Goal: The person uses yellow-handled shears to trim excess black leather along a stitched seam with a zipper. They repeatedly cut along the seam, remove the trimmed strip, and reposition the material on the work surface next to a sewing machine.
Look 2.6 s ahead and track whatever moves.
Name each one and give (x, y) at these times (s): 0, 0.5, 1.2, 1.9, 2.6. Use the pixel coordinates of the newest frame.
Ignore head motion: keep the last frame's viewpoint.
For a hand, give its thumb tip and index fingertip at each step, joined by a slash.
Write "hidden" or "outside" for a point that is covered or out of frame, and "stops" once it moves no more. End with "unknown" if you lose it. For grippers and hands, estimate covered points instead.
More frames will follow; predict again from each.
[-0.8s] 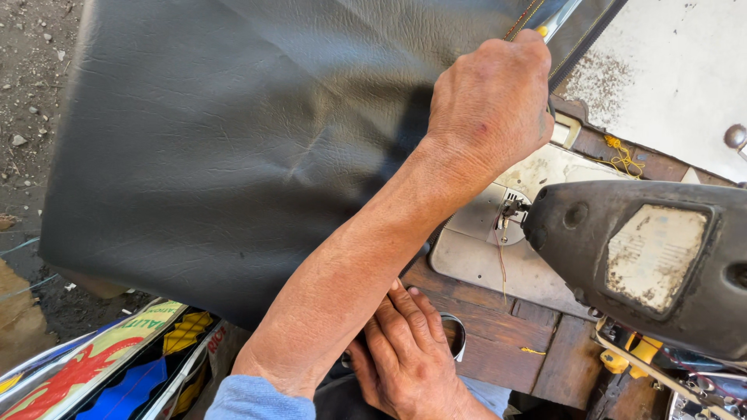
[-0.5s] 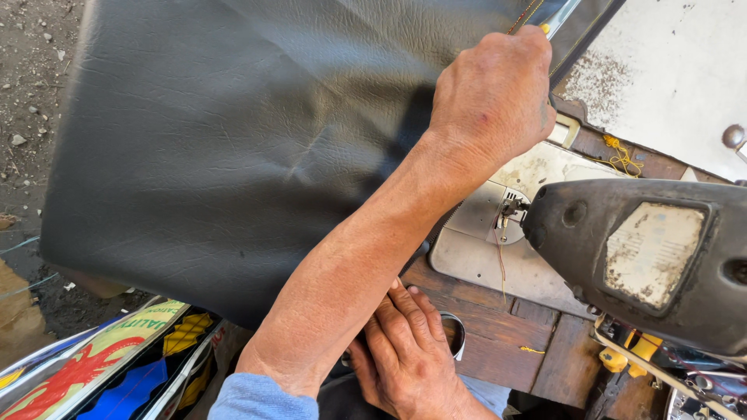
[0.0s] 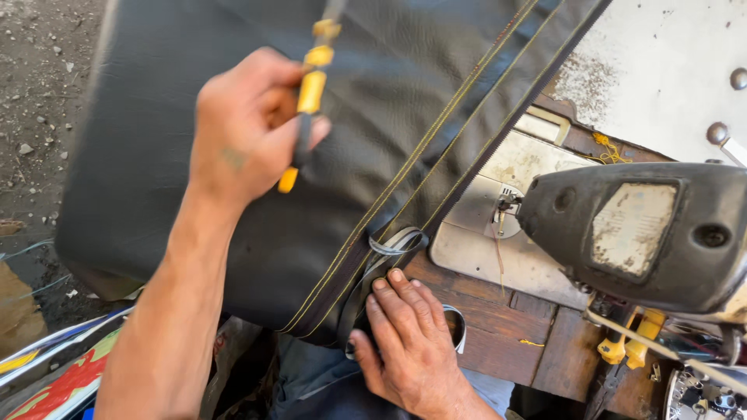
yellow-handled shears: (320, 56) (289, 265) (294, 355) (316, 317) (385, 219)
black leather trim strip: hidden (372, 258) (366, 271) (384, 265) (444, 244)
left hand: (321, 128)/(307, 92) (282, 336)/(282, 305) outside/(283, 393) (307, 372)/(313, 356) (375, 273)/(372, 255)
right hand: (351, 335)/(366, 301) (377, 271)/(383, 257) (370, 283)/(373, 286) (377, 320)/(380, 322) (422, 364)/(428, 369)

